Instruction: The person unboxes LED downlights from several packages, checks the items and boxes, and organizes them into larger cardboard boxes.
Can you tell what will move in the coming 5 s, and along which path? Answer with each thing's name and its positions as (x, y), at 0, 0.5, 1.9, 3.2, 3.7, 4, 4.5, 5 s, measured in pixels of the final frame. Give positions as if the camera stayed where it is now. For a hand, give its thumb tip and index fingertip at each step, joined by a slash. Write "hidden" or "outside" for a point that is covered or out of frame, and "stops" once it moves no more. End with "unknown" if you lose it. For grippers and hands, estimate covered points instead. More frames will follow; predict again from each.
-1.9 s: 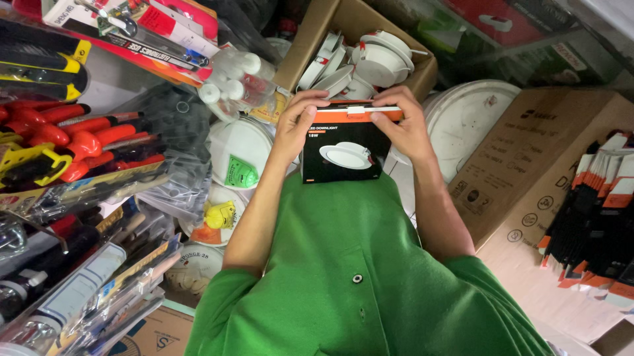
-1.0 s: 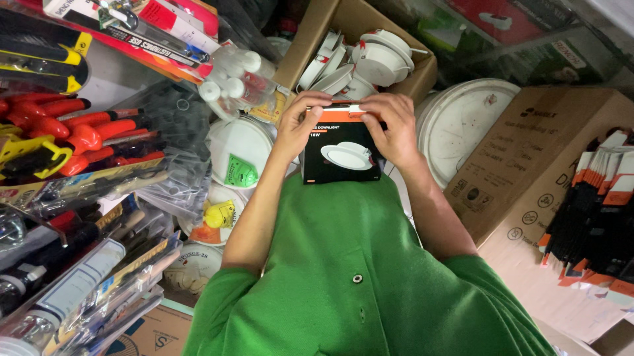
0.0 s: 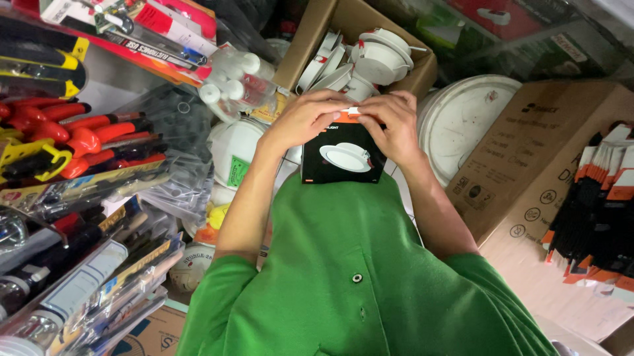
left hand: (336, 115)/(352, 105) (338, 115)/(351, 104) (333, 118)/(349, 105) (337, 121)/(350, 109) (345, 123)/(353, 113) (351, 125)/(346, 113) (345, 122)/(345, 108) (314, 132)/(320, 96)
right hand: (359, 117)/(363, 111) (361, 118)/(367, 110) (390, 109)/(382, 108) (361, 121)/(367, 116) (366, 120)/(372, 99) (363, 121)/(365, 105) (370, 127)/(371, 103) (415, 123)/(405, 118)

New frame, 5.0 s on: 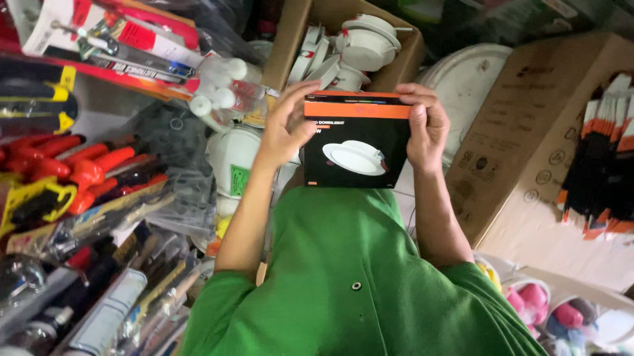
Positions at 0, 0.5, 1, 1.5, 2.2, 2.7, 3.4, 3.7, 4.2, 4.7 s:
black and orange downlight box: (355, 140) (390, 165) (528, 186) outside outside (588, 179) (557, 186) (570, 175) (565, 163) (547, 165)
left hand: (315, 125)/(315, 89) (342, 138)/(341, 108) (483, 197)/(466, 129) (565, 218)/(557, 168) (556, 231)/(555, 161) (522, 245)/(483, 184) (506, 238)/(476, 191) (524, 218)/(494, 176) (517, 204)/(489, 163) (504, 210)/(473, 167)
right hand: (415, 103)/(403, 100) (451, 156)/(470, 107) (561, 213)/(603, 166) outside outside (604, 251)/outside (574, 240)/(627, 192) (588, 226)/outside (596, 224)/outside (612, 246)/outside

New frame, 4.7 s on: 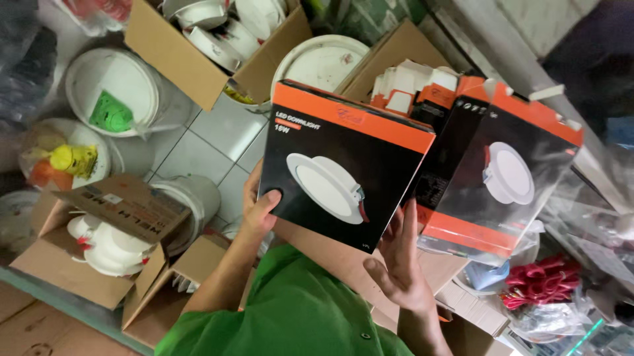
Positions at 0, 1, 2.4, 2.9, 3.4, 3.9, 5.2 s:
black and orange downlight box: (342, 165) (465, 289) (429, 270) (403, 260) (400, 302) (375, 334) outside
left hand: (275, 193)/(279, 152) (360, 288)/(374, 221) (423, 286)/(445, 269) (400, 282)/(417, 263) (391, 281)/(415, 276) (388, 294)/(400, 307) (414, 345)/(422, 348)
right hand: (367, 261)/(413, 202) outside/(524, 327) (411, 287)/(414, 278) (395, 262)/(393, 249) (390, 323)/(395, 317) (360, 344)/(361, 353) outside

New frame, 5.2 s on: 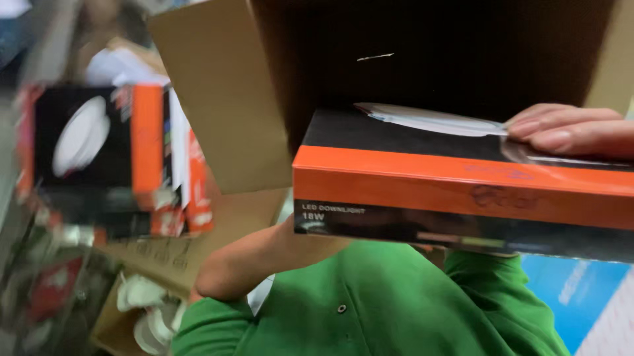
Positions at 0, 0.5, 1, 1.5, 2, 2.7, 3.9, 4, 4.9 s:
black and orange downlight box: (461, 180) (417, 235) hidden hidden outside outside outside stops
open brown cardboard carton: (396, 74) (270, 65) outside outside outside outside outside outside outside
left hand: (357, 202)/(363, 188) (269, 241)/(277, 226) outside outside outside outside outside outside outside
right hand: (583, 174)/(554, 139) (525, 142)/(525, 89) unknown

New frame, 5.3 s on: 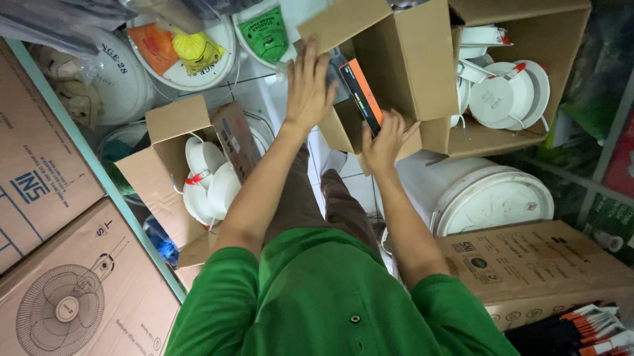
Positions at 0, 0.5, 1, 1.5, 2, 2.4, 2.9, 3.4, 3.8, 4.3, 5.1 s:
black and orange downlight box: (360, 94) (345, 76) (334, 59) (316, 58) (320, 70) stops
open brown cardboard carton: (381, 69) (370, 55) (367, 52) (367, 63) (362, 60) (358, 68) (352, 58) stops
black and orange downlight box with open flaps: (538, 335) (538, 335) (538, 335) (538, 335) (538, 335) (538, 335) (538, 335) (538, 335) (538, 335) (538, 335) outside
left hand: (333, 87)/(324, 56) (300, 33)/(295, 7) (317, 74)/(290, 42) (318, 69)/(296, 49) (309, 71)/(292, 42) (330, 81)/(282, 61) (342, 134)/(333, 109) (401, 187)/(407, 158) (545, 349)/(588, 330) outside outside
right hand: (365, 124)/(381, 111) (350, 107)/(369, 95) (347, 94)/(363, 77) (323, 91)/(324, 66) (342, 124)/(343, 121) (343, 137)/(348, 110) (345, 139)/(346, 117) (410, 193)/(426, 166) (541, 346)/(580, 335) outside outside

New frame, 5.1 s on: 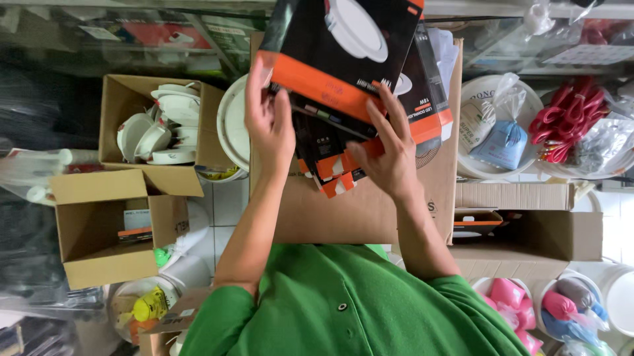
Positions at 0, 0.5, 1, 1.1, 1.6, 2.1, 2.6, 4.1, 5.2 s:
black and orange downlight box with open flaps: (342, 49) (336, 84) (271, 149) (269, 168) (257, 172) (258, 184) (263, 198) (267, 186) (280, 195)
left hand: (282, 91)/(260, 61) (242, 148)/(208, 119) (196, 184)/(168, 151) (199, 196)/(181, 167) (153, 197)/(122, 165) (140, 214)/(129, 184) (159, 225)/(134, 198) (164, 214)/(159, 201) (169, 220)/(153, 218)
right hand: (355, 138)/(370, 103) (335, 144)/(346, 118) (280, 178)/(285, 156) (273, 187)/(277, 147) (259, 190)/(275, 145) (263, 197)/(268, 169) (232, 201)/(243, 182) (220, 192)/(232, 164) (271, 194)/(280, 173)

